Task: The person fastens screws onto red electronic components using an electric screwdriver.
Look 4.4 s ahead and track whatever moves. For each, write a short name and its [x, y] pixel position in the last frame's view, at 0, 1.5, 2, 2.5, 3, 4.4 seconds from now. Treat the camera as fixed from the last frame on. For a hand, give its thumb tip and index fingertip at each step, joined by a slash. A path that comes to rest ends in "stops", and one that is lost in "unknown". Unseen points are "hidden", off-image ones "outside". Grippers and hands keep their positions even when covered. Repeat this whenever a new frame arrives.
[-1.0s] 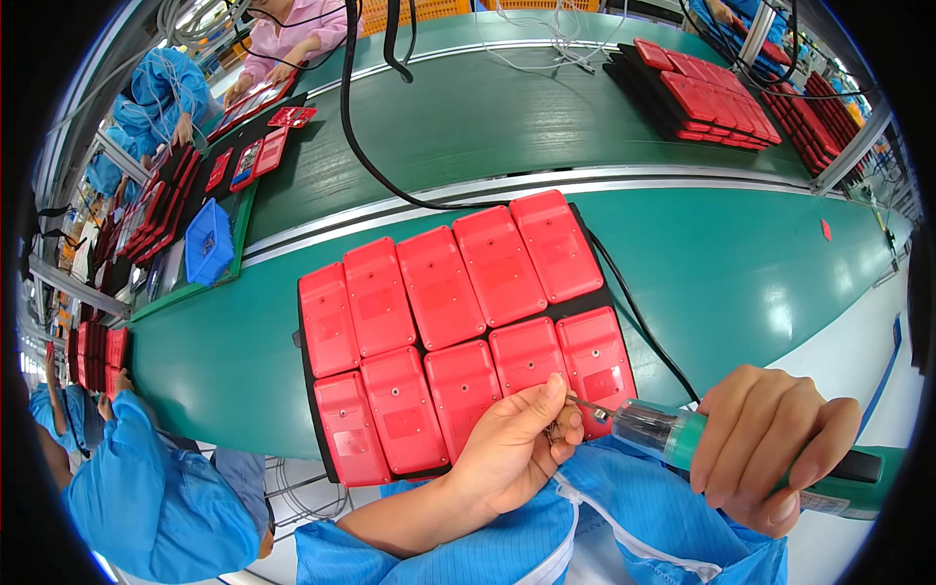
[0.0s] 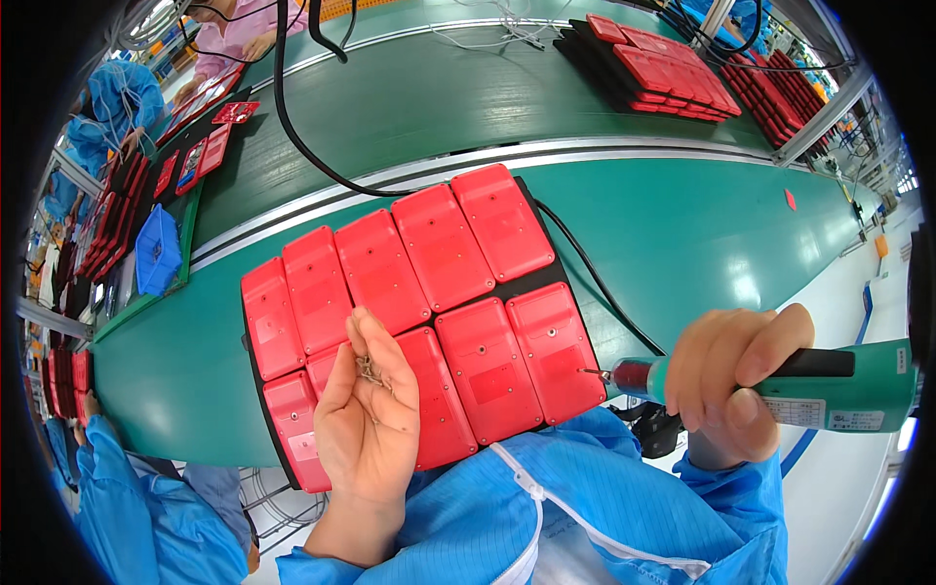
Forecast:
green electric screwdriver: [775, 385] [779, 303] [612, 279] [615, 277] [306, 320] [330, 107]
black foam tray of red components: [417, 325] [417, 325] [400, 330] [384, 336] [201, 404] [158, 372]
left hand: [348, 350]/[359, 319] [246, 377]/[236, 368] [271, 439]/[280, 449] [276, 425]/[294, 427] [149, 461]/[165, 465] [272, 345]/[277, 337]
right hand: [728, 404]/[762, 360] [737, 317]/[745, 276] [599, 297]/[583, 282] [607, 281]/[589, 259] [292, 330]/[276, 309] [332, 107]/[324, 64]

